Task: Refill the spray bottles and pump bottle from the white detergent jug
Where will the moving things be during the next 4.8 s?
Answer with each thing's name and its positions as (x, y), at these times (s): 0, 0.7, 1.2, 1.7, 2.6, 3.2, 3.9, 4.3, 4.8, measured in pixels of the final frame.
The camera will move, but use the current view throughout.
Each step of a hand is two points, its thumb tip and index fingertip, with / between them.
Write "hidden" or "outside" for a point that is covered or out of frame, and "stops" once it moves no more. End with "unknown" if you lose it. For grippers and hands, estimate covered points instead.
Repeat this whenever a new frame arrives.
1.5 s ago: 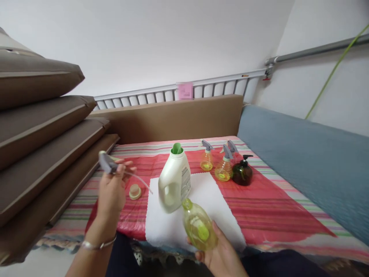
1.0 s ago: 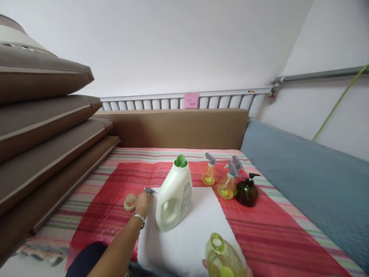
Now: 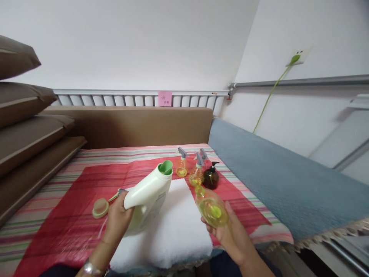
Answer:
white detergent jug: (148, 197) (153, 194) (156, 193) stops
yellow translucent spray bottle: (212, 208) (207, 162) (206, 161) (205, 161) (205, 158) (206, 157) (206, 154) (204, 153) (202, 153)
left hand: (131, 201)/(132, 196) (138, 195)/(142, 191) (142, 191)/(145, 188) stops
right hand: (221, 201)/(209, 201) (217, 153)/(209, 155) (214, 153)/(207, 153) (211, 151)/(205, 152) (209, 149)/(206, 149) (209, 147)/(208, 147) (208, 145)/(207, 142) (206, 144)/(206, 141) (203, 145)/(205, 138)

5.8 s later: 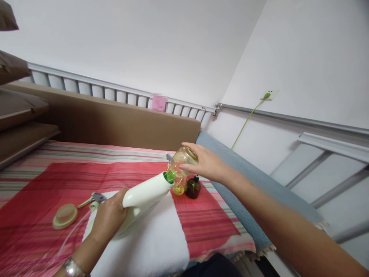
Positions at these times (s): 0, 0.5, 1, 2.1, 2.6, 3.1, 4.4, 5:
white detergent jug: (141, 200) (144, 199) (125, 200) (134, 193) stops
yellow translucent spray bottle: (183, 162) (186, 165) (214, 184) hidden hidden (140, 268) (128, 256) (126, 267)
gray trigger spray head with tube: (97, 199) (97, 199) (97, 199) (97, 199) (100, 199) (56, 161) (70, 228) (78, 226)
left hand: (124, 200)/(129, 194) (125, 204)/(130, 199) (106, 199)/(109, 194) (107, 206)/(105, 197) (107, 198)/(104, 193) (62, 170)/(60, 170) (86, 242)/(80, 220) (89, 245)/(91, 219)
right hand: (181, 166)/(181, 145) (182, 166)/(184, 147) (224, 177)/(208, 174) unknown

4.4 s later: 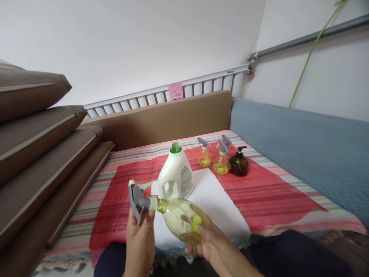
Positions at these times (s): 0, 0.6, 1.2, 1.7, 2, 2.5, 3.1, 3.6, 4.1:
yellow translucent spray bottle: (183, 220) (182, 226) (184, 236) (180, 237) (180, 240) (185, 231) (189, 237) (184, 238) (182, 238)
gray trigger spray head with tube: (139, 200) (142, 198) (148, 199) (147, 199) (144, 202) (139, 203) (151, 205) (148, 202) (145, 201)
left hand: (150, 208)/(143, 196) (152, 208)/(149, 194) (157, 213)/(154, 199) (156, 210)/(152, 195) (155, 214)/(150, 199) (152, 212)/(149, 203) (164, 218)/(163, 202) (159, 215)/(160, 200) (157, 213)/(158, 200)
right hand: (199, 222)/(189, 206) (200, 228)/(189, 206) (201, 216)/(179, 223) (203, 240)/(177, 229) (198, 219)/(171, 244) (192, 262)/(195, 210) (202, 214)/(176, 235) (201, 219)/(172, 241) (199, 221)/(172, 248)

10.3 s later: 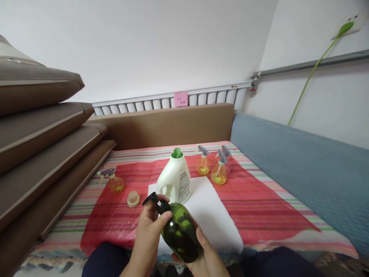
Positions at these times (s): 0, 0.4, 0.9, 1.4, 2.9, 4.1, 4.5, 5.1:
white detergent jug: (175, 180) (175, 180) (175, 180) (175, 180) (175, 180) (175, 180) (178, 184) (187, 193)
dark green pump bottle: (180, 231) (181, 231) (182, 231) (180, 233) (185, 234) hidden hidden (250, 162)
black pump head with tube: (156, 202) (158, 201) (165, 197) (161, 197) (128, 185) hidden hidden (159, 188)
left hand: (167, 211)/(163, 197) (170, 209)/(162, 198) (169, 210)/(167, 194) (168, 207)/(166, 197) (136, 190)/(132, 181) (156, 184)/(155, 181) (168, 185)/(167, 181) (172, 188)/(175, 187)
right hand: (197, 225)/(183, 217) (197, 228)/(185, 213) (198, 224)/(182, 220) (197, 224)/(182, 219) (198, 224)/(183, 229) unknown

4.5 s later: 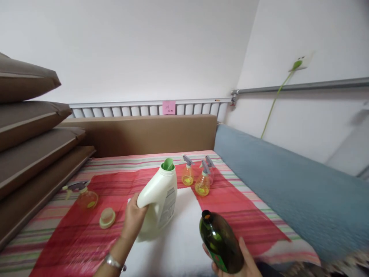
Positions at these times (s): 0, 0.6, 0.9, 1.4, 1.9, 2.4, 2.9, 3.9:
white detergent jug: (158, 200) (168, 211) (169, 208) stops
dark green pump bottle: hidden (230, 176) (225, 168) (221, 167) (219, 166) (217, 165) (215, 165) (214, 162)
left hand: (148, 200)/(147, 196) (152, 205)/(156, 203) (154, 205)/(159, 203) (155, 206)/(160, 203) stops

